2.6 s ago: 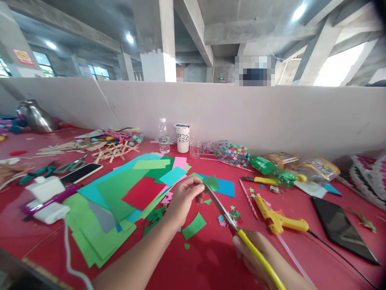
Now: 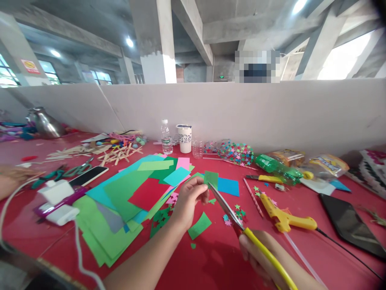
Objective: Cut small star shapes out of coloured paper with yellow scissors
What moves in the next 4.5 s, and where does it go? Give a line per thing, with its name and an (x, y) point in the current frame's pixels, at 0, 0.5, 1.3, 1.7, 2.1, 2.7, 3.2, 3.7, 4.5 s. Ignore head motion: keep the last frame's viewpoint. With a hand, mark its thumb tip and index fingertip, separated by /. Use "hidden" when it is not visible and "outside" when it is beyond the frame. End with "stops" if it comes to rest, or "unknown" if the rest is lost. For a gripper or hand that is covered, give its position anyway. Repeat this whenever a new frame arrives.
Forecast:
small green paper piece: (211, 179) (209, 177) (215, 185) (218, 181) (215, 186) (216, 187) stops
left hand: (206, 186)/(204, 190) (204, 184)/(203, 188) (208, 190)/(206, 192) (215, 189)/(215, 193) (208, 184)/(208, 187) stops
right hand: (233, 233)/(247, 257) (240, 231)/(244, 258) (243, 233)/(244, 258) (238, 230)/(245, 254) (235, 233)/(246, 255) (241, 233)/(245, 257) (240, 232)/(243, 254) stops

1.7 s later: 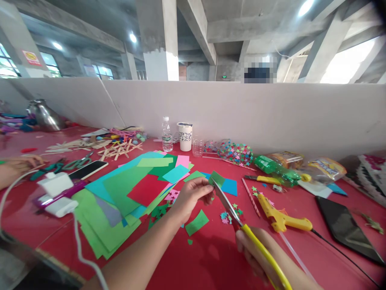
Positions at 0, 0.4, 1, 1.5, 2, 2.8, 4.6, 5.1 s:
left hand: (214, 187)/(214, 191) (207, 182)/(207, 184) (208, 182)/(208, 186) stops

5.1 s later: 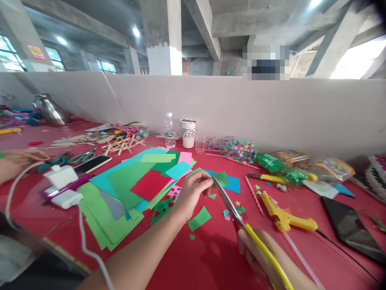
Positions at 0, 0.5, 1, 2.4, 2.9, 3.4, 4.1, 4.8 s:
yellow-handled scissors: (244, 226) (245, 226) (245, 227) (260, 193) (258, 197) (277, 212) (275, 208) (298, 217)
small green paper piece: (221, 179) (222, 181) (221, 180) (242, 196) (240, 201) (231, 201) (233, 206) (239, 206)
left hand: (213, 180)/(212, 185) (213, 182)/(212, 185) (213, 181)/(214, 183) (225, 212)/(229, 217) (238, 210)/(241, 204) (230, 202)/(227, 202) (231, 206)/(229, 208) (238, 211)/(236, 210)
right hand: (237, 226)/(243, 253) (240, 227)/(240, 252) (235, 228)/(244, 255) (245, 192)/(243, 204) (240, 201)/(238, 212) (284, 226)/(292, 234) (280, 214)/(281, 214) (282, 221)/(286, 227)

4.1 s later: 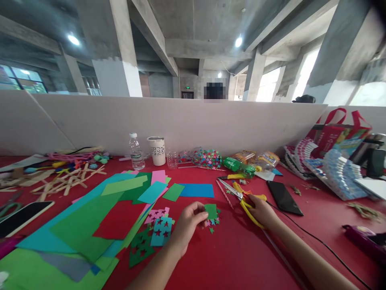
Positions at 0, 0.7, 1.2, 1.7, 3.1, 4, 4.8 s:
yellow-handled scissors: (242, 201) (254, 203) (230, 211) (235, 212) (245, 239) (244, 244) (243, 244)
small green paper piece: (210, 211) (215, 210) (220, 218) (221, 215) (201, 200) (203, 204) (202, 204)
left hand: (209, 212)/(207, 215) (215, 214)/(213, 214) (217, 221)/(216, 214) (222, 219)/(220, 222) (207, 203)/(206, 209) (210, 207)/(210, 213) (209, 207)/(209, 214)
right hand: (246, 205)/(247, 204) (246, 210)/(250, 213) (222, 218)/(228, 223) (224, 219)/(230, 228) (234, 244)/(250, 261) (232, 245)/(247, 267) (230, 247)/(247, 268)

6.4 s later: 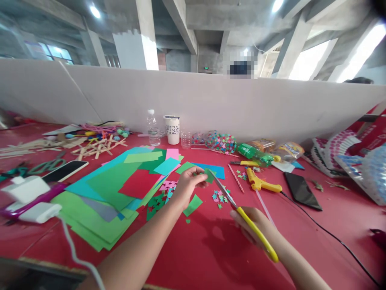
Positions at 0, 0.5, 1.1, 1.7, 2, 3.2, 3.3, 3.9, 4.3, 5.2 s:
yellow-handled scissors: (237, 209) (243, 214) (240, 211) (231, 206) (229, 207) (236, 216) (236, 216) (235, 215) (235, 215) (244, 207)
small green paper piece: (209, 175) (213, 179) (210, 179) (205, 173) (205, 173) (208, 176) (208, 175) (209, 175) (210, 175) (223, 202)
left hand: (208, 175)/(204, 174) (212, 179)/(210, 183) (212, 179)/(210, 179) (207, 174)/(203, 173) (205, 173)/(205, 175) (209, 176)/(210, 184) (209, 177)/(210, 184) (210, 176)/(213, 183) (210, 177)/(212, 184) (224, 205)/(223, 210)
right hand: (226, 211)/(240, 228) (233, 215)/(242, 233) (231, 216)/(245, 229) (226, 212)/(235, 222) (227, 211)/(231, 224) (232, 220)/(230, 234) (233, 220)/(230, 235) (231, 219)/(230, 236) (231, 219)/(232, 236) (234, 210)/(239, 222)

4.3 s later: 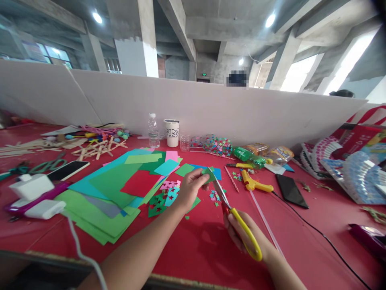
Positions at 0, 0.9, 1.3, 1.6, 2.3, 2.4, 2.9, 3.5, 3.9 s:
yellow-handled scissors: (231, 210) (239, 202) (240, 199) (243, 197) (235, 202) (234, 203) (230, 207) stops
small green paper piece: (209, 173) (221, 198) (227, 209) (229, 199) (204, 167) stops
left hand: (209, 175)/(210, 182) (222, 200)/(220, 205) (228, 208)/(225, 206) (232, 206)/(233, 209) (207, 173)/(207, 179) stops
right hand: (227, 213)/(228, 229) (230, 205)/(235, 216) (232, 209)/(238, 213) (233, 203)/(239, 209) (230, 207)/(236, 220) (229, 208)/(236, 222) (223, 215)/(233, 226) (226, 210)/(228, 224) (224, 216)/(232, 226)

